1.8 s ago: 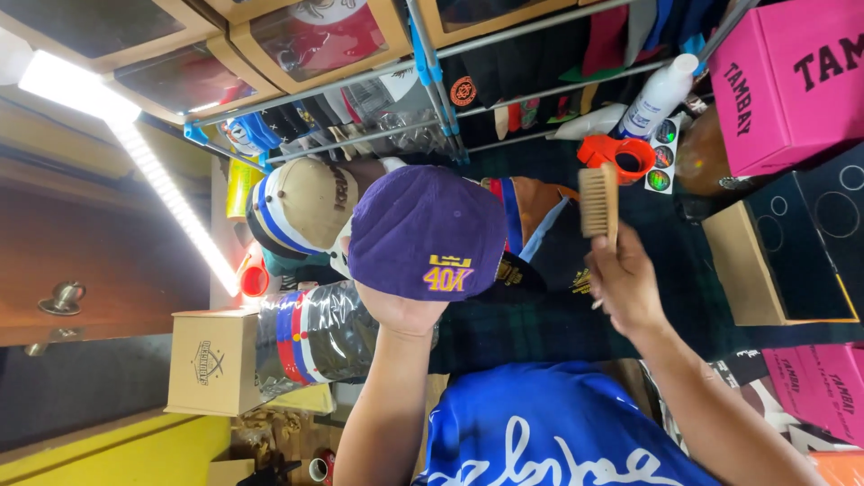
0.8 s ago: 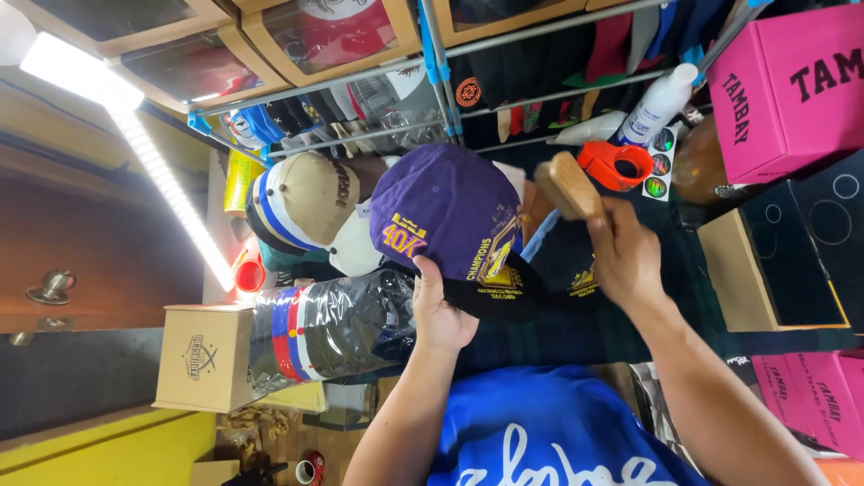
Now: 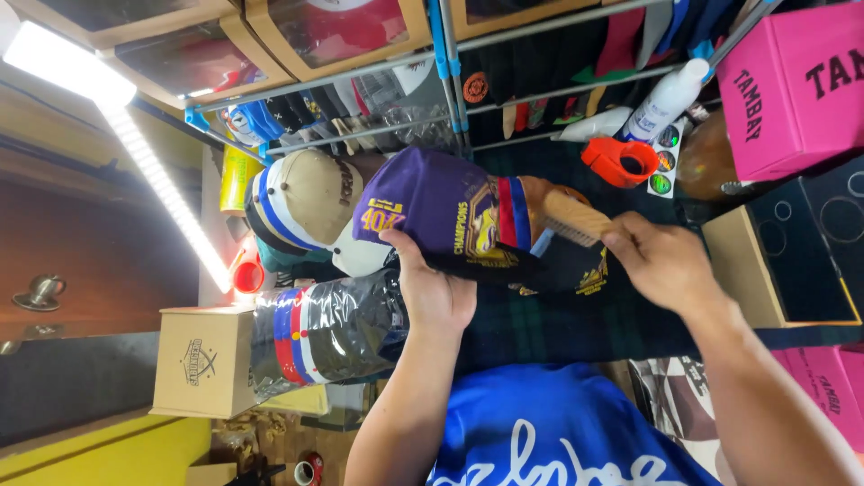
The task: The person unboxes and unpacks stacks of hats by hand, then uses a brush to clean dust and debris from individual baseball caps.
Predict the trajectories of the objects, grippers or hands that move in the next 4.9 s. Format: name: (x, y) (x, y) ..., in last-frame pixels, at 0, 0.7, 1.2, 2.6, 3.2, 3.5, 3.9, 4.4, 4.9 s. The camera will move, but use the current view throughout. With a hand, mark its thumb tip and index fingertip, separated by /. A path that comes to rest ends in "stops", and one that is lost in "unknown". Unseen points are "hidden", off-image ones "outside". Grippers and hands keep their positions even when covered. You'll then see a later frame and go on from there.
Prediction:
purple cap with black brim: (439, 219) (446, 218) (489, 226) (479, 227) (510, 159) (531, 209) (541, 229) (554, 225) (581, 263)
wooden brush: (583, 220) (495, 203) (516, 251) (676, 269) (651, 287) (633, 299) stops
left hand: (387, 228)/(440, 192) (529, 242)/(457, 201) (383, 210)/(450, 195) (380, 232)/(423, 190) (597, 213)/(552, 153) (474, 165)/(455, 134) (486, 157)/(467, 151) (456, 192)/(459, 226) (506, 181)/(483, 219)
right hand: (608, 235)/(609, 234) (529, 225)/(518, 234) (549, 257)/(557, 248) (677, 302)/(694, 282) (597, 232)/(596, 207) (606, 253)/(597, 231) (589, 303)/(587, 285) (604, 325)/(612, 306) (591, 378)/(584, 323)

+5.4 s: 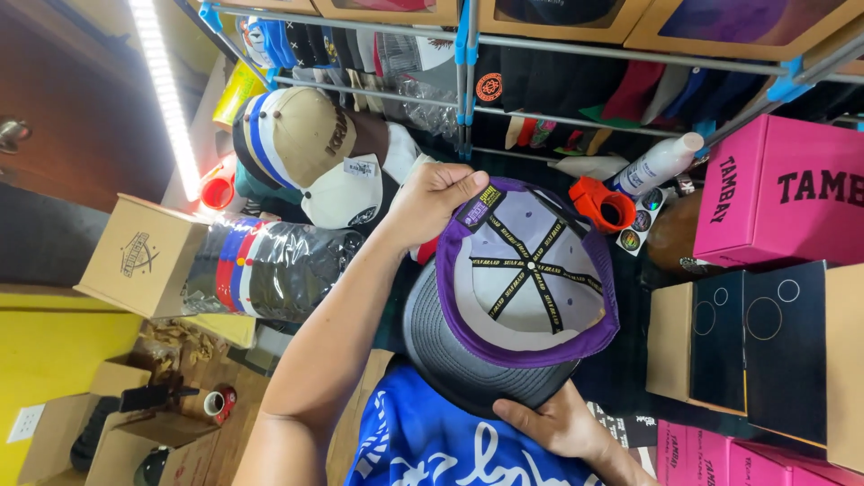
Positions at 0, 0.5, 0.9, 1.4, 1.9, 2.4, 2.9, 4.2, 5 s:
purple cap with black brim: (513, 286) (465, 278) (432, 272) (408, 270) (395, 272) (398, 254) (394, 258) (397, 269) (428, 268)
left hand: (487, 174)/(452, 206) (435, 166)/(395, 190) (400, 165)/(391, 176) (381, 206)/(403, 172) (366, 170)/(392, 177) (354, 191)/(360, 172) (326, 200)/(346, 194) (320, 217)/(346, 185) (401, 285)/(410, 252)
right hand: (496, 398)/(492, 366) (447, 383)/(457, 346) (412, 371)/(432, 334) (380, 363)/(402, 325) (372, 362)/(394, 329) (414, 337)/(428, 318) (429, 329)/(438, 308) (444, 347)/(458, 322) (458, 347)/(466, 325)

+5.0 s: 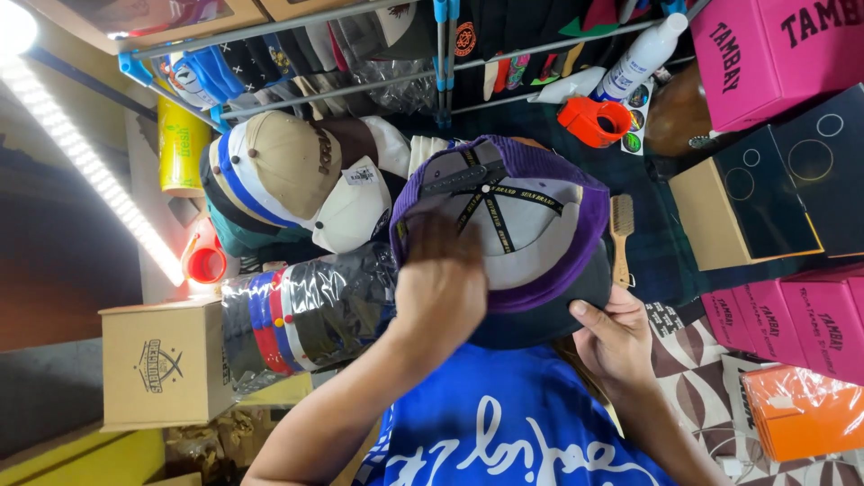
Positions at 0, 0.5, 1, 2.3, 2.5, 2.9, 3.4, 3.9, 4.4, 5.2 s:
purple cap with black brim: (508, 236) (551, 228) (572, 219) (567, 228) (574, 248) (603, 237) (604, 187) (583, 196) (594, 227) (559, 217)
left hand: (490, 265)/(484, 228) (589, 358)/(584, 271) (620, 312)/(624, 237) (526, 245)/(552, 207) (543, 282)/(562, 238) (592, 310)/(610, 298) (556, 252)/(547, 194) (568, 235)/(553, 226) (591, 251)/(582, 209) (490, 251)/(478, 245)
right hand: (570, 300)/(569, 275) (654, 242)/(646, 232) (681, 215)/(666, 206) (641, 190)/(623, 191) (642, 185)/(620, 188) (663, 189)/(625, 193) (667, 211)/(656, 178) (675, 202)/(654, 183) (644, 210)/(650, 174) (615, 208)/(620, 173)

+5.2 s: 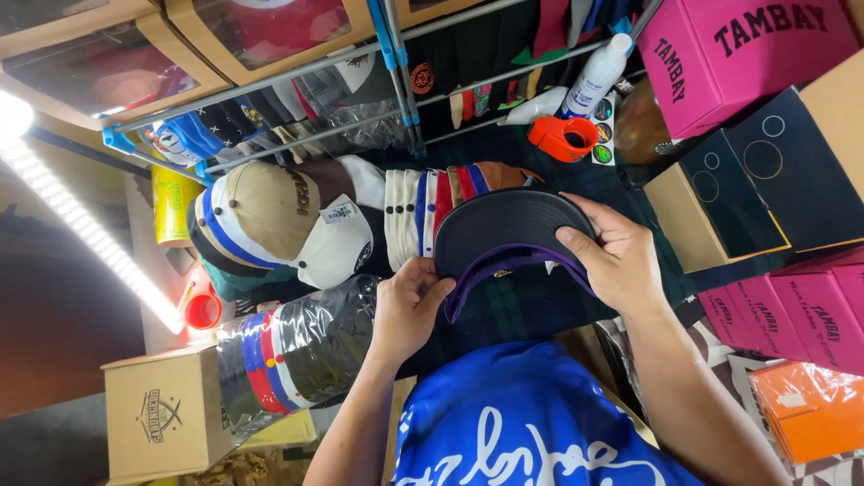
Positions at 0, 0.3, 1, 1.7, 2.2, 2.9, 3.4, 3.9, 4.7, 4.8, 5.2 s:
purple cap with black brim: (513, 243) (496, 249) (462, 257) (449, 246) (466, 196) (559, 187) (533, 163) (449, 176) (111, 351) (110, 338) (156, 261)
stack of caps with tan cap on top: (259, 216) (259, 216) (259, 216) (259, 216) (259, 216) (259, 216) (259, 216) (259, 216) (260, 206) (265, 203) (280, 184)
left hand: (454, 281)/(443, 275) (432, 285)/(421, 280) (393, 290)/(388, 287) (385, 281)/(385, 277) (484, 273)/(488, 263) (610, 294)/(590, 224) (544, 277)/(510, 225) (315, 266)/(306, 247) (117, 364)/(78, 362) (118, 350)/(80, 346) (160, 273)/(121, 259)
right hand: (562, 230)/(563, 197) (553, 232)/(546, 202) (524, 243)/(528, 217) (535, 243)/(537, 233) (567, 239)/(558, 232) (566, 239)/(539, 246) (548, 209)/(525, 196) (490, 195)/(475, 164) (244, 274)/(195, 268) (246, 278)/(188, 274) (232, 239)/(234, 238)

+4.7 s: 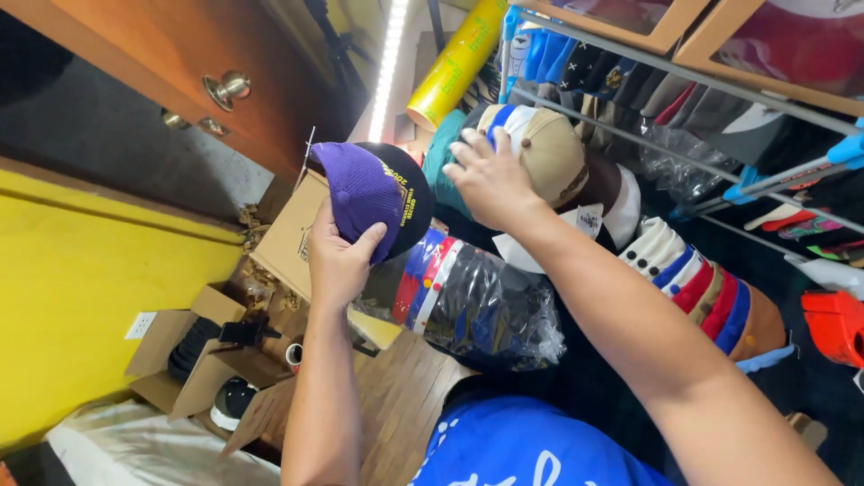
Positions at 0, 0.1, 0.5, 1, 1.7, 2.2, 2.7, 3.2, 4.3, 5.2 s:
purple cap with black brim: (375, 200) (378, 185) (445, 145) (481, 132) (452, 157) stops
wooden brush: (806, 432) (806, 432) (806, 432) (806, 432) (806, 432) (806, 432) (806, 432) (806, 432) (790, 410) outside
black cap with gold embroidery: (720, 398) (720, 398) (720, 398) (720, 398) (720, 398) (720, 398) (762, 395) outside (771, 301) (742, 332)
stack of caps with tan cap on top: (527, 155) (529, 154) (572, 157) (544, 159) (524, 159) stops
left hand: (381, 219)/(360, 194) (383, 205)/(365, 179) (446, 164)/(429, 126) (502, 163)/(495, 126) (474, 142)/(437, 109) (709, 369)/(719, 363) (781, 371)/(766, 353) outside/(840, 369) (727, 343)/(740, 321) (706, 342)/(727, 329)
right hand: (471, 202)/(446, 167) (467, 205)/(432, 164) (504, 175)/(510, 178) (541, 195)/(590, 148) (538, 248)/(573, 195) (730, 445)/(742, 448) (758, 446)/(768, 434) outside (805, 451)/(836, 432) outside

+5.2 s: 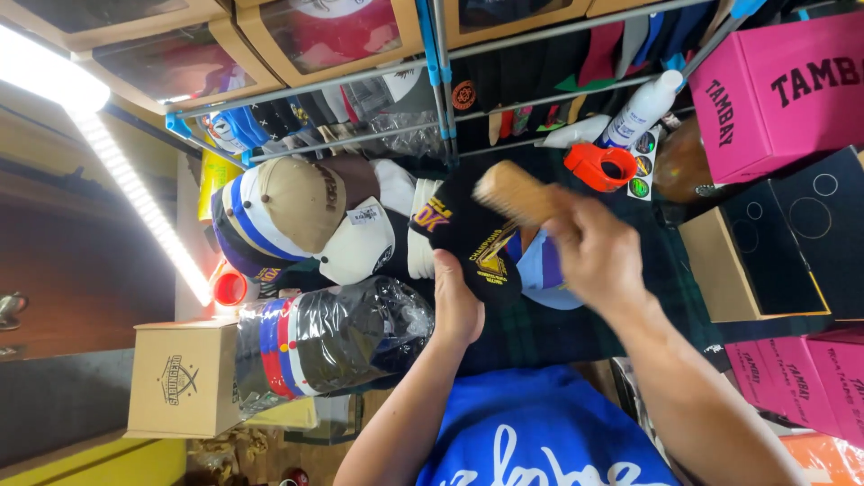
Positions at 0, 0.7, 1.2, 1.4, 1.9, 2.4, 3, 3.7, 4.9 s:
wooden brush: (524, 198) (543, 207) (577, 209) (542, 263) (630, 262) (621, 248) (618, 259) (615, 266) (568, 191)
black cap with gold embroidery: (475, 229) (464, 221) (479, 208) (482, 215) (479, 208) (513, 222) (537, 216) (472, 195) (483, 255)
left hand: (437, 256)/(461, 235) (405, 243)/(450, 210) (407, 229)/(454, 199) (415, 231)/(463, 203) (445, 239)/(464, 204) (529, 259)/(524, 206) (501, 218)/(515, 194) (495, 217)/(475, 164) (432, 243)/(478, 227)
right hand: (544, 219)/(552, 192) (561, 231)/(563, 214) (587, 226)/(591, 216) (564, 258)/(568, 244) (621, 298)/(634, 262) (568, 262)/(566, 255) (586, 266)/(582, 259) (610, 303)/(634, 278) (604, 220)/(589, 219)

